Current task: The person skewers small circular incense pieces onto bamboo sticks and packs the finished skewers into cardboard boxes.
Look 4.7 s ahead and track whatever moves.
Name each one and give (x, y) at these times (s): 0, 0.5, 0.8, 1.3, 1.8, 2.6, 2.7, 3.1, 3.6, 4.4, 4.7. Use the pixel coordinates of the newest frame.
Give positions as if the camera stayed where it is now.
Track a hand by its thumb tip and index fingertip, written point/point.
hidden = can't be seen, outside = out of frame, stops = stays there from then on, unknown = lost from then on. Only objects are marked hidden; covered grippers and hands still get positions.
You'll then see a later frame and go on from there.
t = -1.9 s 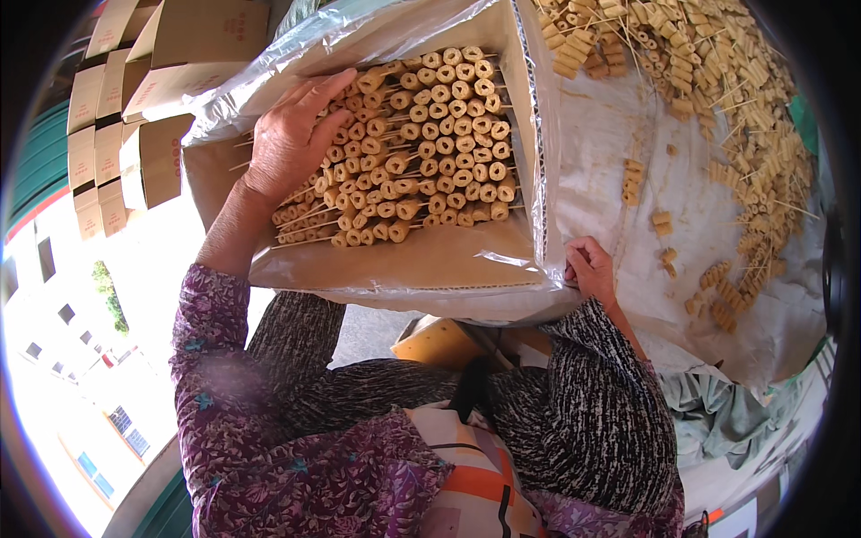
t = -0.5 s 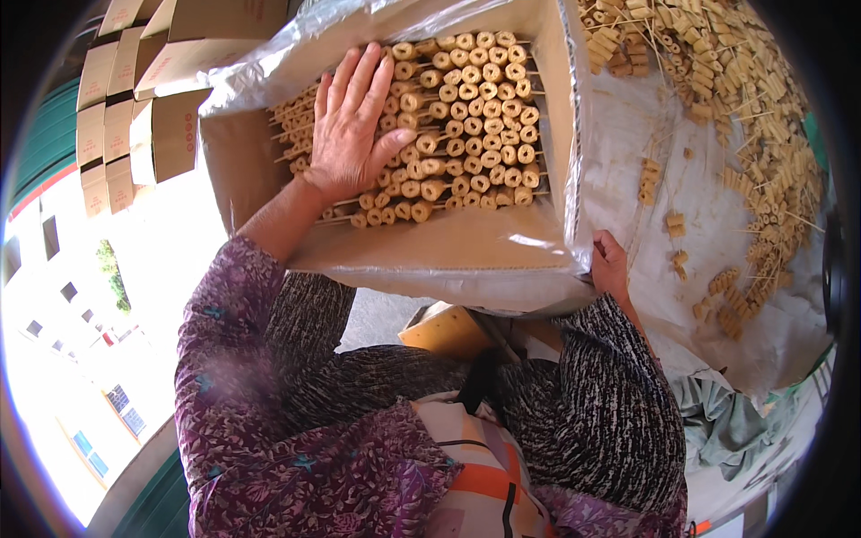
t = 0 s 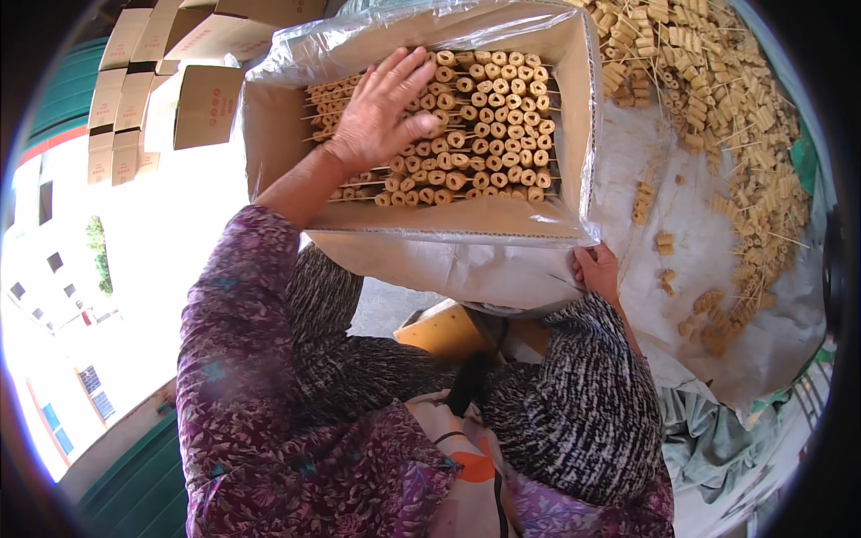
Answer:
cardboard box of incense skewers: (424, 132) (433, 132) (423, 129) (404, 124) stops
clear plastic box liner: (424, 132) (421, 129) (412, 125) (396, 104) (411, 129) (378, 139) (381, 126) (376, 132) (370, 145) (432, 126) (429, 126)
left hand: (437, 119)/(429, 59) (278, 62)/(263, 35) (283, 29)/(285, 6) (290, 129)/(299, 131) (304, 146)/(310, 130) (241, 132)/(245, 128) (252, 130)/(257, 128) (374, 94)/(381, 95) (328, 35)/(353, 26) (421, 121)/(410, 52) (432, 122)/(425, 51)
right hand: (579, 247)/(578, 252) (650, 144)/(626, 140) (617, 11)/(595, 13) (559, 119)/(554, 119) (572, 151)/(569, 146) (428, 114)/(443, 113) (401, 135)/(410, 131) (378, 174)/(379, 160) (413, 194)/(418, 182) (476, 19)/(472, 19) (459, 52)/(450, 39)

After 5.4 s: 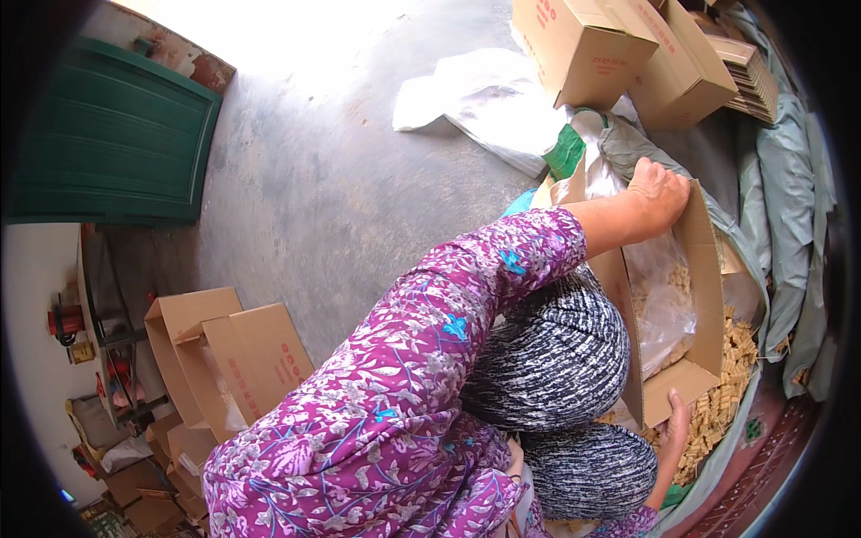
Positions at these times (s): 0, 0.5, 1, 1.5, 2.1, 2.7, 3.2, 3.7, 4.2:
cardboard box of incense skewers: (652, 296) (668, 231) (415, 156) (349, 189) (340, 178) (257, 244) (226, 196) stops
clear plastic box liner: (659, 296) (680, 227) (417, 146) (350, 189) (329, 169) hidden hidden hidden hidden
empty cardboard box with red print: (581, 48) (581, 48) (581, 48) (581, 48) (581, 48) (581, 48) (581, 48) (644, 41) (700, 147)
left hand: (662, 210)/(668, 189) (608, 100)/(607, 95) (295, 130)/(289, 129) (244, 202)/(227, 191) (481, 206)/(481, 187) (307, 216)/(303, 207) (497, 113)/(509, 98) (659, 63)/(673, 38) (671, 262)/(693, 271)
right hand: (683, 392)/(689, 384) (742, 374)/(745, 352) (604, 171)/(598, 162) (506, 156)/(498, 152) (604, 194)/(596, 182) (595, 205)/(586, 198) (593, 211)/(583, 205) (601, 210)/(592, 203) (592, 220)/(585, 212)

